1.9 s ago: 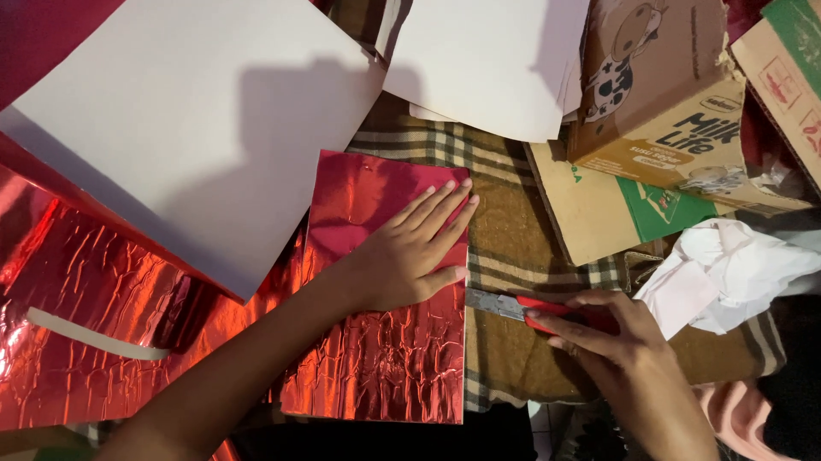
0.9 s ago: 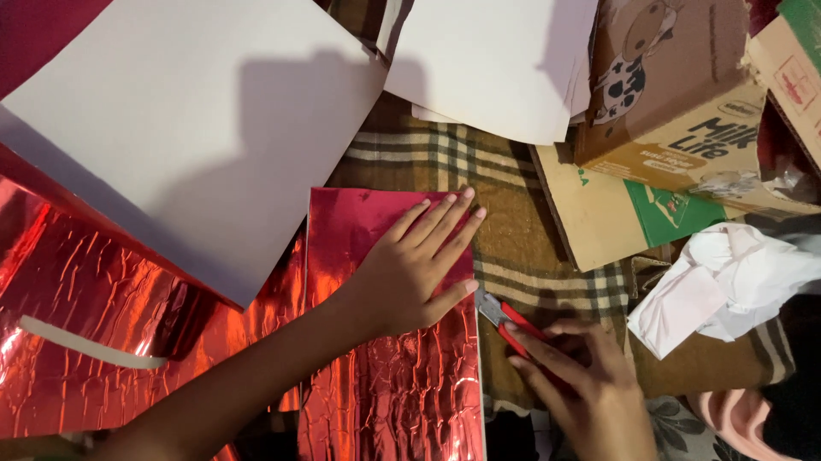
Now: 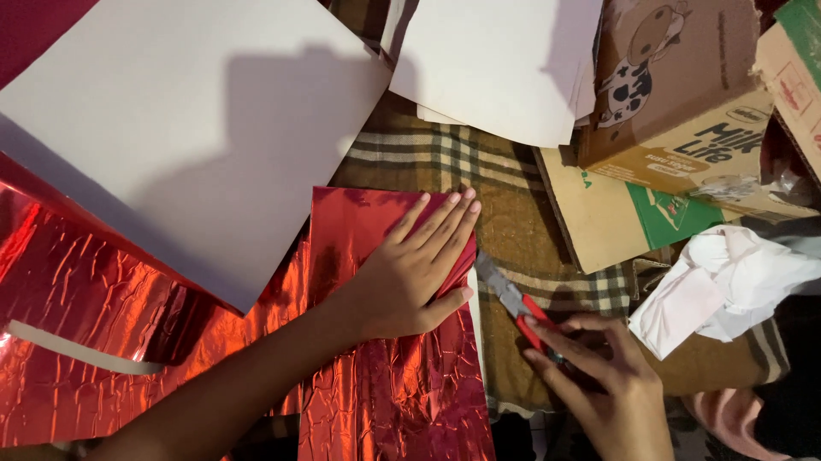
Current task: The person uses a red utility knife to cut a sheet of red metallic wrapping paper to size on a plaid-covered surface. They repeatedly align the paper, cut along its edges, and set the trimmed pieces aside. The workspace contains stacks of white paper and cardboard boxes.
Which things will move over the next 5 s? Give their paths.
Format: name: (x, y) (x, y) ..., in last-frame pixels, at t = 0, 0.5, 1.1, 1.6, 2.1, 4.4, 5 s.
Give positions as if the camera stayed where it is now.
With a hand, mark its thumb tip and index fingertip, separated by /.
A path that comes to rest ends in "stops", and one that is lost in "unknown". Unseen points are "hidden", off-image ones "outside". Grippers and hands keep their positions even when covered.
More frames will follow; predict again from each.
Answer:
red utility knife: (530, 318) (506, 287) (504, 283) (510, 268) (528, 260) (541, 293) (541, 293)
crinkled red foil paper with white backing: (394, 327) (392, 324) (390, 327) (392, 329) (393, 336) (498, 345) (504, 334)
left hand: (477, 291)/(479, 212) (489, 315)/(474, 207) (487, 308)/(476, 209) (485, 306)/(480, 214) (459, 277)/(474, 210) (415, 274)/(419, 234) (394, 258)/(449, 213)
right hand: (537, 362)/(538, 326) (496, 316)/(495, 277) (495, 308)/(493, 266) (497, 294)/(499, 253) (512, 290)/(527, 245) (663, 407)/(675, 374) (623, 391)/(666, 379)

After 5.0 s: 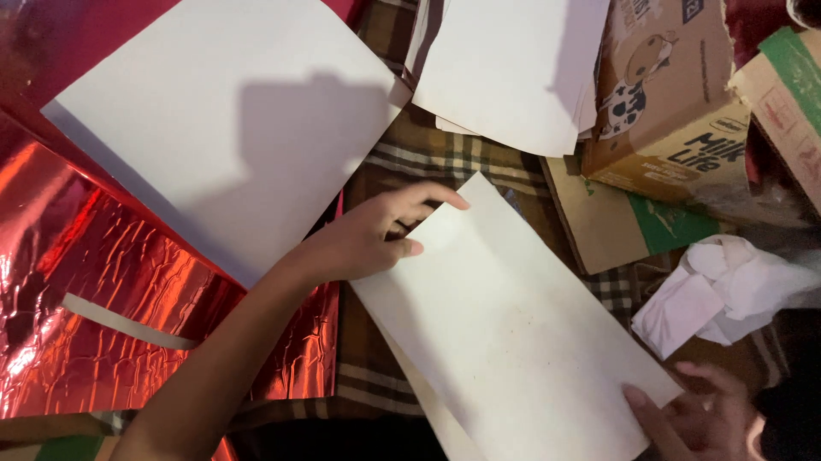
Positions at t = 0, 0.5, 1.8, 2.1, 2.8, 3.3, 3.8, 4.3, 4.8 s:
crinkled red foil paper with white backing: (511, 327) (487, 318) (517, 39) stops
smooth red foil paper with white backing: (228, 131) (228, 131) (223, 116) (199, 91) (297, 206) (423, 317) (426, 331) (416, 326) (418, 328)
left hand: (411, 247)/(463, 209) (396, 241)/(468, 193) (338, 184)/(331, 130) (281, 175)/(300, 101) (161, 280)/(183, 289) (378, 281)/(401, 237) (400, 252)/(414, 257) (385, 258)/(388, 243) (391, 257)/(396, 239)
right hand: (625, 389)/(667, 378) (694, 397)/(592, 387) (497, 143)/(521, 62) (487, 154)/(509, 80) (518, 184)/(557, 63) (555, 375)/(550, 353) (453, 249)/(456, 219) (436, 255)/(439, 222) (395, 427)/(414, 323)

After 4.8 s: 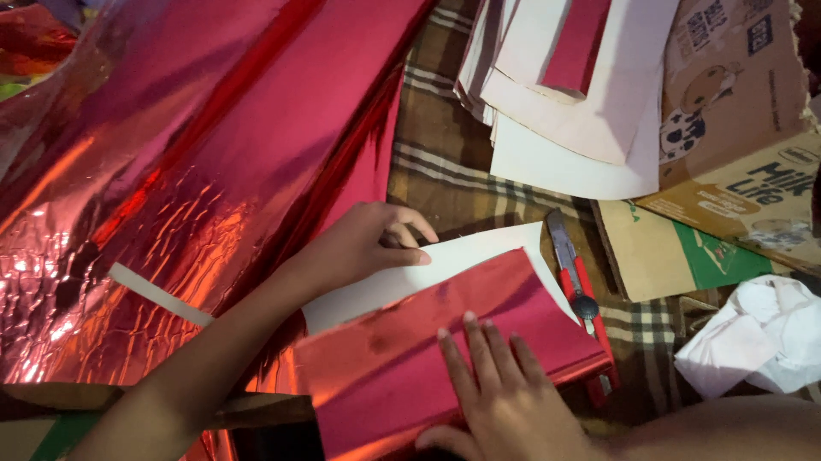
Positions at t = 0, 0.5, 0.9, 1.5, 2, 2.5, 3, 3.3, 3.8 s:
smooth red foil paper with white backing: (449, 339) (446, 329) (448, 326) (449, 324) (449, 325) (429, 300) (425, 288) (423, 287) (416, 291)
left hand: (431, 262)/(435, 246) (428, 258)/(427, 251) (421, 251)/(426, 252) (416, 249)/(416, 258) (416, 251)/(419, 257) (401, 225)/(409, 228) (381, 218)/(389, 215) (358, 261)/(363, 251) (344, 277)/(351, 272)
right hand: (416, 441)/(446, 333) (421, 385)/(443, 299) (418, 385)/(441, 295) (413, 379)/(437, 287) (414, 383)/(440, 291) (429, 350)/(425, 320) (447, 393)/(466, 345) (493, 319)/(501, 316) (481, 354)/(485, 299)

